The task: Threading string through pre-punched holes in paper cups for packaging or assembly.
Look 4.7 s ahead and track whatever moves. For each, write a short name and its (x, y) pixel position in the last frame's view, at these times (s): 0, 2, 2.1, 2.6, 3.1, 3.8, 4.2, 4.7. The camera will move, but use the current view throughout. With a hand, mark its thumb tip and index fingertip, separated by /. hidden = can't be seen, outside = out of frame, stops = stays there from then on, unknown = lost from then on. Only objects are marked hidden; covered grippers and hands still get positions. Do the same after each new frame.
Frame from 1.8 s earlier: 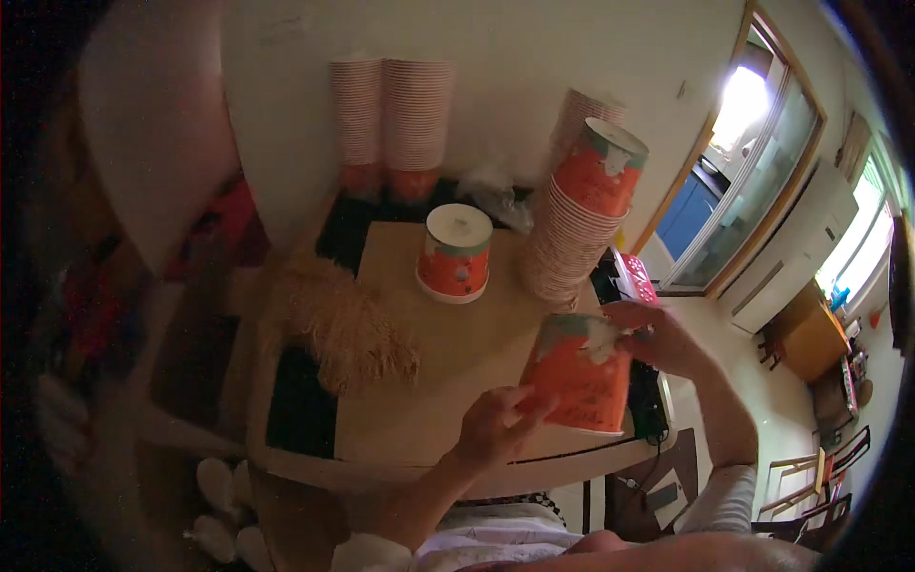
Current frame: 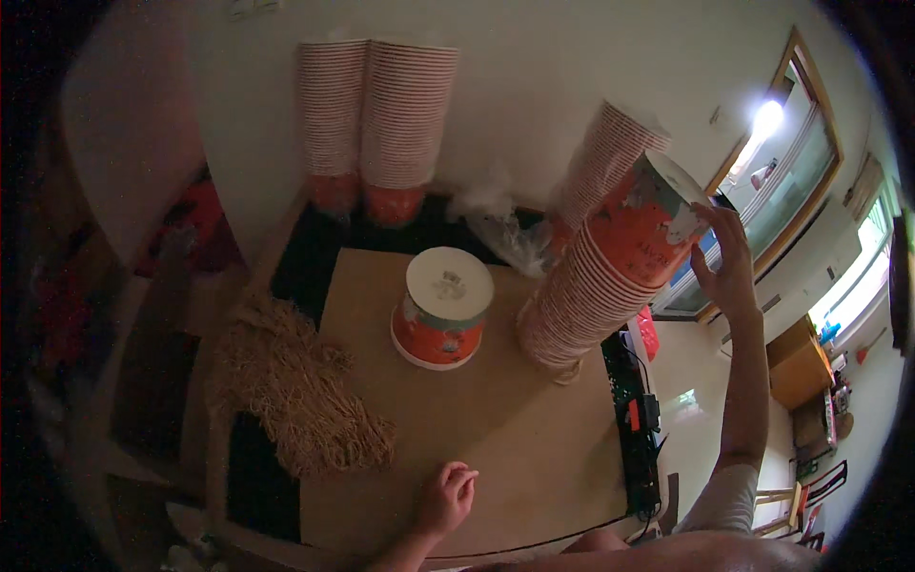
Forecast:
orange and green paper cup: (442, 305) (414, 306) (414, 298) (519, 349) (469, 529) (497, 537) stops
left hand: (473, 482)/(474, 476) (439, 397)/(436, 373) (444, 399)/(440, 374) (420, 437)/(413, 415) (415, 525)/(407, 503) (347, 489)/(342, 486) outside outside
right hand: (704, 240)/(702, 208) (471, 315)/(464, 302) (479, 295)/(477, 286) (629, 332)/(622, 316) (534, 483)/(526, 464) (571, 485)/(583, 464) (466, 566)/outside outside

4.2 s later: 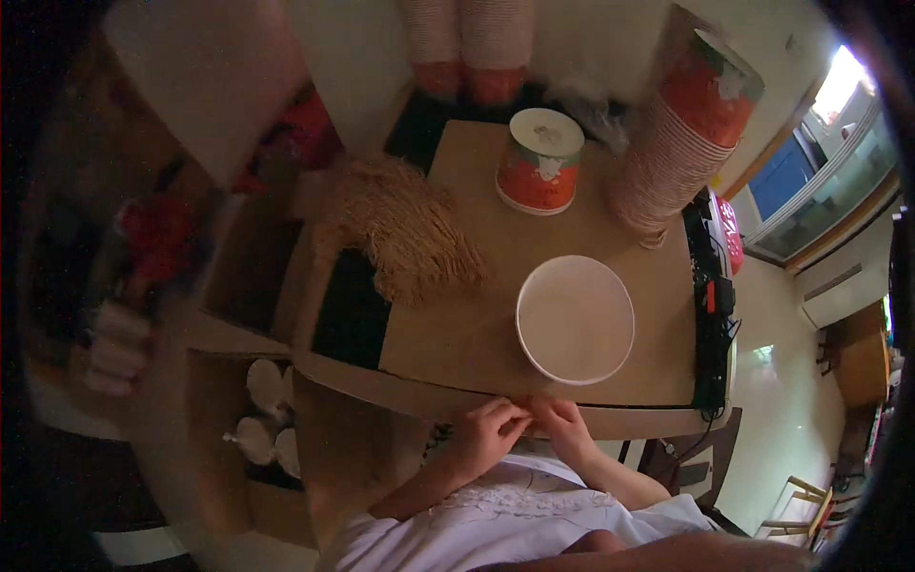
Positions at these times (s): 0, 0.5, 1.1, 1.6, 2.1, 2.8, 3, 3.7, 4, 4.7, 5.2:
orange and green paper cup: (575, 320) (575, 320) (575, 320) (575, 320) (575, 320) (580, 317) (584, 318) (589, 320) (595, 314) (588, 323) (594, 328)
piece of tan string: (530, 416) (568, 415) (569, 349) (572, 325) (546, 282) (563, 318) (562, 318) (563, 320) (560, 292) (538, 297) (548, 287)
left hand: (525, 418)/(520, 414) (538, 423)/(537, 417) (573, 364)/(580, 336) (564, 329)/(557, 330) (516, 265)/(519, 260) (527, 284)/(535, 272) (532, 285)/(540, 273) (538, 291)/(544, 281) (539, 287)/(540, 278) (535, 279)/(541, 283) (548, 298)/(557, 280)
right hand: (538, 406)/(525, 416) (610, 409)/(594, 412) (590, 353)/(578, 359) (578, 333)/(579, 334) (555, 288)/(557, 287) (550, 291)/(545, 286) (552, 288)/(547, 286) (551, 291)/(548, 293) (562, 289)/(559, 288) (566, 275)/(556, 262) (570, 284)/(562, 273)

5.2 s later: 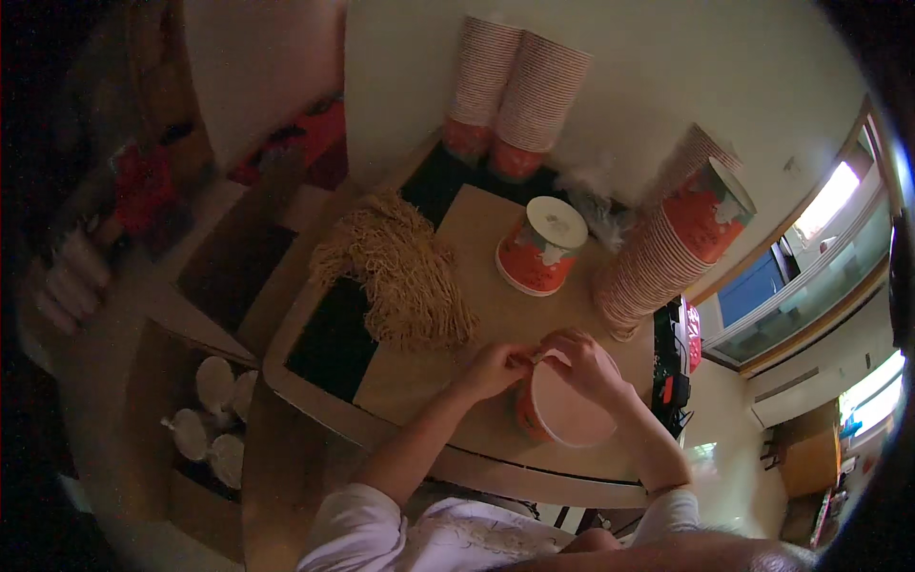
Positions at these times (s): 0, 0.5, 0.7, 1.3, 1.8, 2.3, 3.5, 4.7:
orange and green paper cup: (568, 400) (569, 405) (570, 406) (567, 420) stops
piece of tan string: (530, 359) (527, 355) (535, 357) (533, 344) (558, 350) (561, 341) (569, 340) (555, 342)
left hand: (528, 369)/(538, 354) (524, 362)/(524, 349) (533, 367)/(537, 348) (538, 346)/(534, 340) (552, 362)/(544, 357) (563, 348)/(556, 344) (555, 351)/(546, 351) (545, 357)/(537, 346)
right hand: (552, 359)/(547, 349) (556, 365)/(550, 353) (558, 363)/(552, 352) (548, 355)/(545, 354) (568, 335)/(565, 336) (578, 321)/(574, 321) (586, 329)/(581, 316) (571, 337)/(569, 335)

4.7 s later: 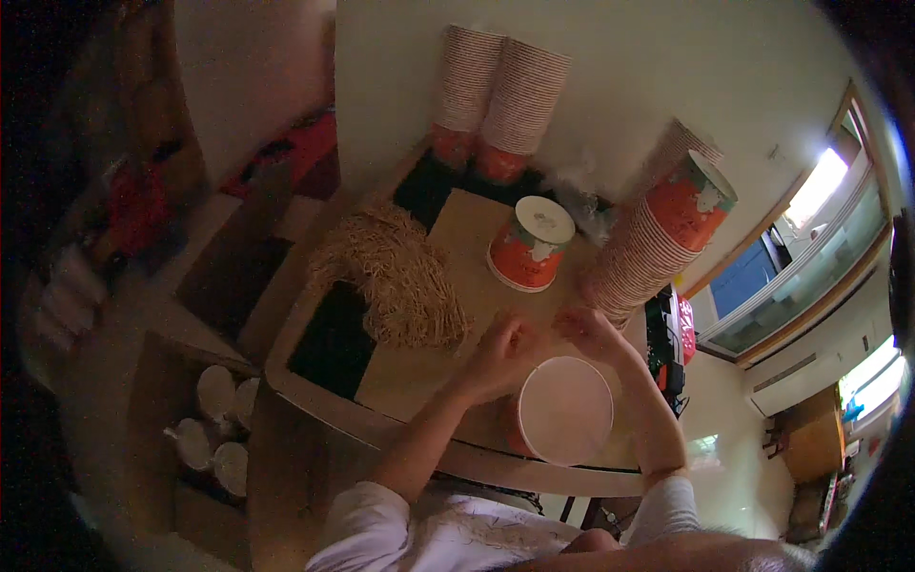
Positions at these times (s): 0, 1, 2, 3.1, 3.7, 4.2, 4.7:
piece of tan string: (546, 335) (542, 356) (545, 354) (551, 354) (540, 355) (546, 349) (551, 355)
left hand: (537, 349)/(529, 339) (537, 361)/(538, 345) (546, 351)/(537, 352) (538, 353)/(530, 356) (533, 361)/(529, 359) (537, 358)/(536, 353) (547, 359)/(543, 361)
right hand: (561, 329)/(560, 327) (550, 348)/(548, 347) (556, 349)/(554, 348) (554, 345)/(555, 348) (551, 352)/(550, 352) (556, 344)/(553, 342) (563, 346)/(562, 341)

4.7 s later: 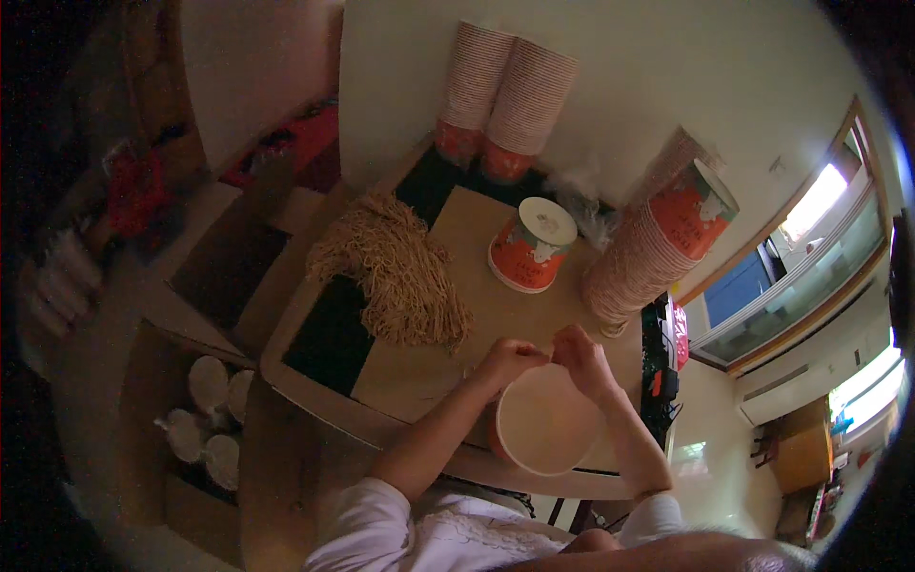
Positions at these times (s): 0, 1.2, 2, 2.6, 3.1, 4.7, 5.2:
right hand: (561, 348)/(560, 343) (556, 359)/(556, 361) (559, 356)/(556, 356) (556, 361)/(553, 357) (555, 363)/(557, 359) (545, 363)/(543, 362) (543, 359)/(543, 362)

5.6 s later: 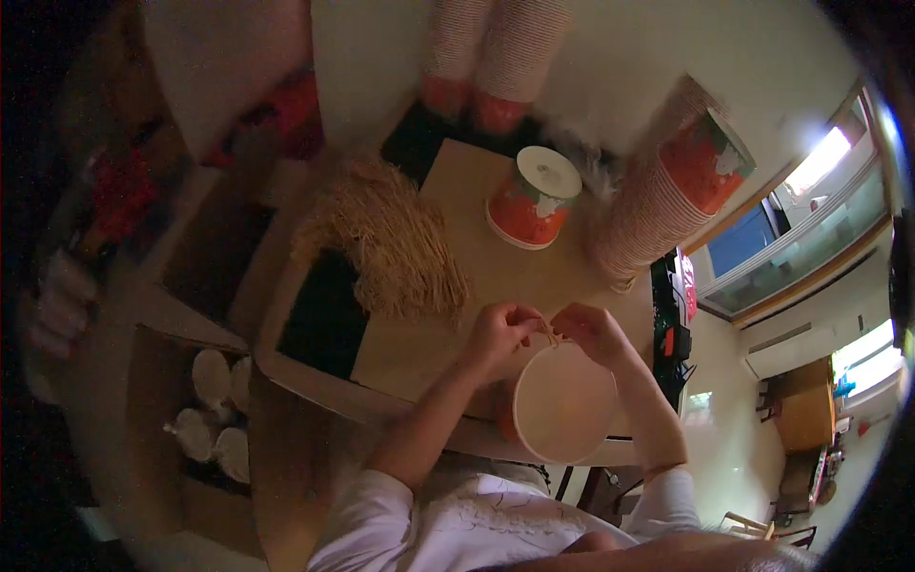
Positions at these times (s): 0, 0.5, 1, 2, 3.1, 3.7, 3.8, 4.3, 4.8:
piece of tan string: (552, 337) (544, 329) (546, 335) (545, 323) (545, 326) (545, 330) (544, 329) (544, 323) (546, 315)

